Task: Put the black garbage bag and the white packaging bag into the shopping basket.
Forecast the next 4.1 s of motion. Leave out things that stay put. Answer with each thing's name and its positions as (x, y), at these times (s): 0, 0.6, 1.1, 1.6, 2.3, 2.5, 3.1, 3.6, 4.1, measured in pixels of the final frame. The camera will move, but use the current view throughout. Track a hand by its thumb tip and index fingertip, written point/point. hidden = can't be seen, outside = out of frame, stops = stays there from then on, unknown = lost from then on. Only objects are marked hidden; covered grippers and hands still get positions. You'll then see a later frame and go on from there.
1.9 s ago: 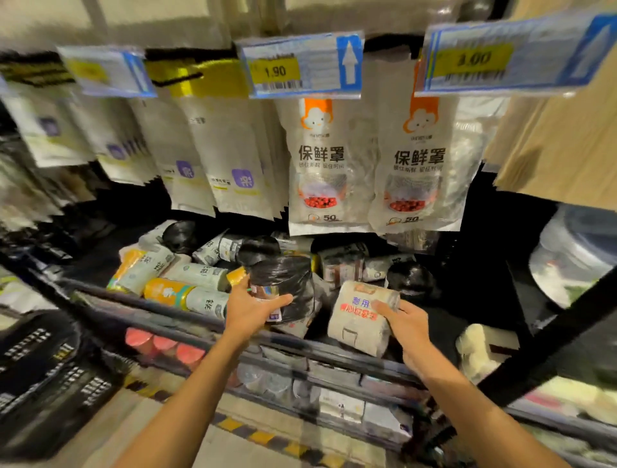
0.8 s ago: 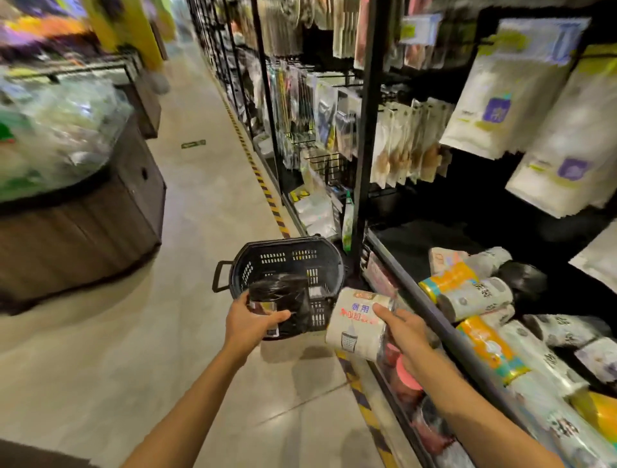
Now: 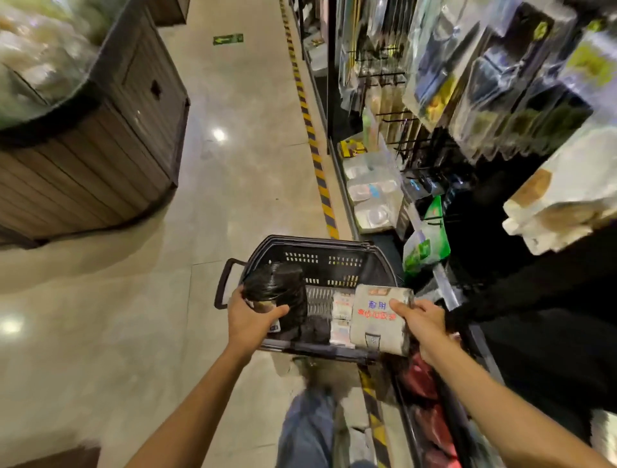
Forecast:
black garbage bag roll: (276, 296) (299, 278) (320, 289) (323, 297) (322, 298) (317, 302) (317, 292) (317, 292) hidden
white pack of garbage bags: (382, 318) (348, 307) (343, 326) (343, 330) stops
left hand: (288, 307)/(255, 283) (306, 287)/(286, 274) (324, 299)/(310, 285) (324, 309)/(312, 291) (319, 305)/(312, 295) (313, 309)/(305, 299) (308, 305)/(305, 295) (308, 269)/(302, 262) (316, 259)/(318, 244)
right hand: (392, 305)/(399, 307) (355, 299)/(359, 300) (349, 321)/(352, 320) (349, 326)/(351, 324) (349, 325)/(353, 324) (349, 326)/(351, 326) (346, 314)/(351, 315) (331, 270)/(337, 264) (341, 265)/(357, 255)

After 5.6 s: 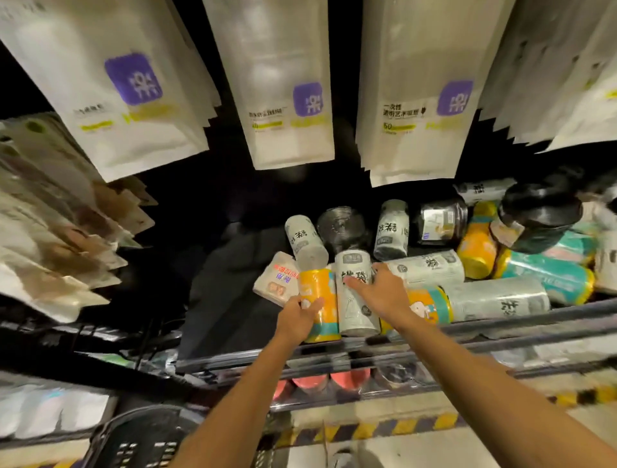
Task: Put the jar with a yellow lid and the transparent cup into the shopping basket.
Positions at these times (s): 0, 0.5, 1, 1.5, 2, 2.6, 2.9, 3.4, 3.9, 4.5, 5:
yellow-orange roll with teal stripe: (319, 304) (316, 300) (470, 263) outside outside outside outside outside outside outside outside
gray wrapped roll with dark end: (356, 292) (371, 288) (605, 297) hidden hidden outside outside outside outside outside outside
left hand: (320, 298)/(310, 301) (322, 295)/(306, 291) (485, 274)/(466, 247) outside outside outside outside outside outside outside outside
right hand: (344, 277)/(363, 274) (362, 272)/(383, 262) (602, 270)/outside unknown

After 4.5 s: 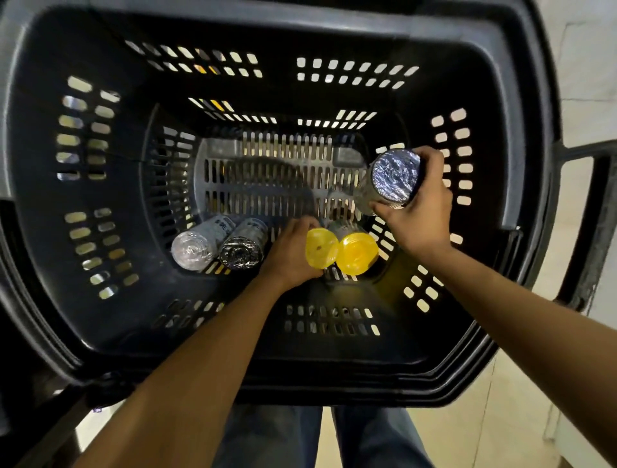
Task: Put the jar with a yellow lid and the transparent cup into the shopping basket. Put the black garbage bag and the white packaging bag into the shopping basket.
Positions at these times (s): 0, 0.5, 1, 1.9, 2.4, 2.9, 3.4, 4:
yellow-orange roll with teal stripe: (322, 247) (310, 244) (312, 246) (312, 246) (312, 246) (312, 246) (312, 246) hidden
gray wrapped roll with dark end: (390, 180) (382, 186) (269, 184) (225, 212) (229, 212) (33, 310) hidden hidden
left hand: (321, 272)/(318, 229) (319, 267)/(308, 226) (157, 225)/(138, 184) (92, 218)/(69, 185) (88, 218)/(71, 185) outside unknown
right hand: (367, 203)/(408, 154) (356, 211)/(396, 161) (260, 215)/(273, 153) (225, 234)/(231, 184) (223, 225)/(247, 178) outside/(83, 127) unknown

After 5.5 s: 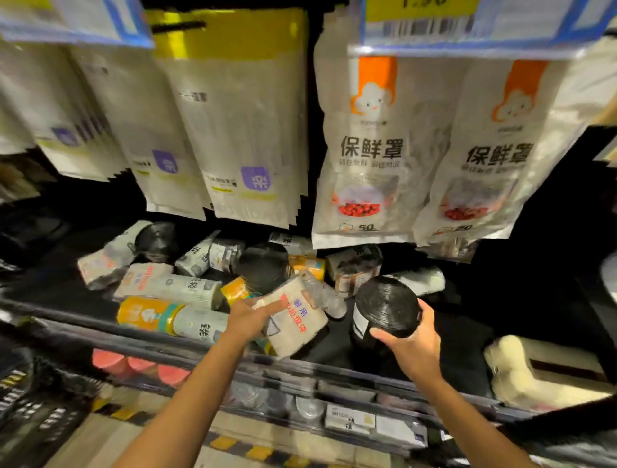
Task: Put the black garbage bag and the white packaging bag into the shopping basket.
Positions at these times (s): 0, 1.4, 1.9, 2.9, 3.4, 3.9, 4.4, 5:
black garbage bag roll: (385, 314) outside outside (18, 392) (24, 393) (17, 392) outside outside
white pack of garbage bags: (291, 316) outside outside (11, 390) (26, 394) stops
left hand: (289, 306)/(278, 308) outside outside (10, 396)/(8, 398) (24, 403)/(24, 407) (1, 410)/outside outside outside
right hand: (371, 330)/(411, 298) outside outside (9, 409)/(28, 377) (15, 409)/(31, 380) (8, 410)/(27, 378) outside outside

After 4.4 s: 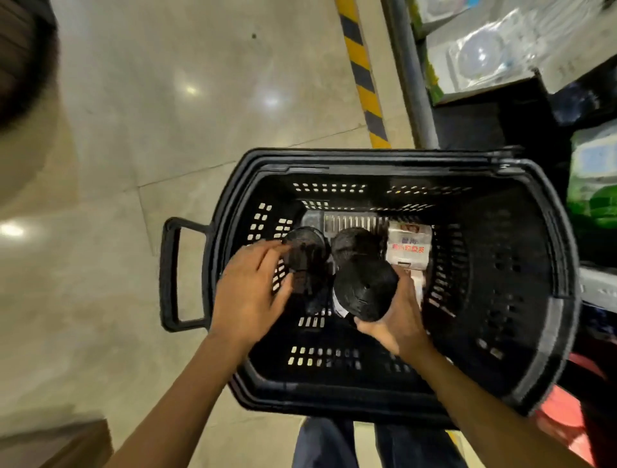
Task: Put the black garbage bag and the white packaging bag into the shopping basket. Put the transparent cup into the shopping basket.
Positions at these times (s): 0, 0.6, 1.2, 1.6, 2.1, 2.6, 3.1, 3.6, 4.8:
black garbage bag roll: (364, 287) (298, 298) (302, 298) (294, 313) hidden hidden hidden hidden hidden
left hand: (289, 273)/(283, 249) (254, 290)/(239, 255) (254, 291)/(246, 260) (260, 306)/(255, 263) unknown
right hand: (350, 324)/(385, 266) (291, 323)/(314, 277) (295, 312)/(319, 277) (312, 321)/(327, 296) unknown

